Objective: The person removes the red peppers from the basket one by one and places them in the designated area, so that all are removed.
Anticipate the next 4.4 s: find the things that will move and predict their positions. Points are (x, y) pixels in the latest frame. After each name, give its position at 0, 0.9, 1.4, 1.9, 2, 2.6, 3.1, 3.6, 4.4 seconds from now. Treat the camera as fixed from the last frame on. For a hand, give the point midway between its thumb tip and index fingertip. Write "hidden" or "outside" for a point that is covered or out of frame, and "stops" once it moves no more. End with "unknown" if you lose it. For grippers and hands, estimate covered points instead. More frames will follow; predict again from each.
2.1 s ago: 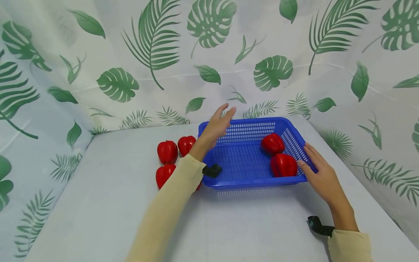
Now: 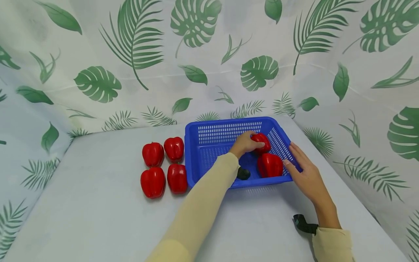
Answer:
red bell pepper: (261, 143) (250, 139) (240, 129) (227, 123) (224, 123) (192, 121) (159, 126) (135, 140) (129, 157)
left hand: (266, 139) (259, 134) (246, 124) (232, 115) (228, 114) (195, 113) (162, 119) (137, 133) (133, 150)

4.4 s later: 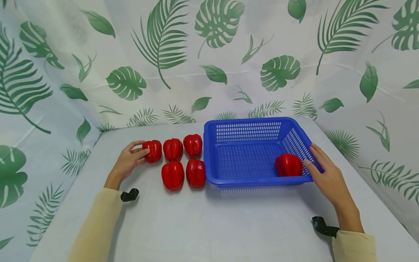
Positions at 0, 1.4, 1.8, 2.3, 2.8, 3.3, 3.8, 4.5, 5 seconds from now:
left hand: (155, 145) (151, 123) (170, 102) (209, 89) (242, 91) (261, 101) (276, 118) (291, 136) (296, 144)

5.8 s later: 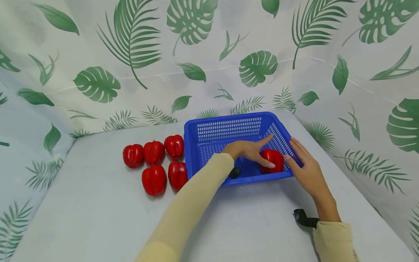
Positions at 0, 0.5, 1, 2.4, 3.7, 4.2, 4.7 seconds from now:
red bell pepper: (271, 162) (269, 160) (265, 142) (229, 131) (192, 133) (176, 138) (151, 147)
left hand: (281, 150) (276, 155) (269, 136) (231, 125) (194, 125) (176, 130) (150, 141)

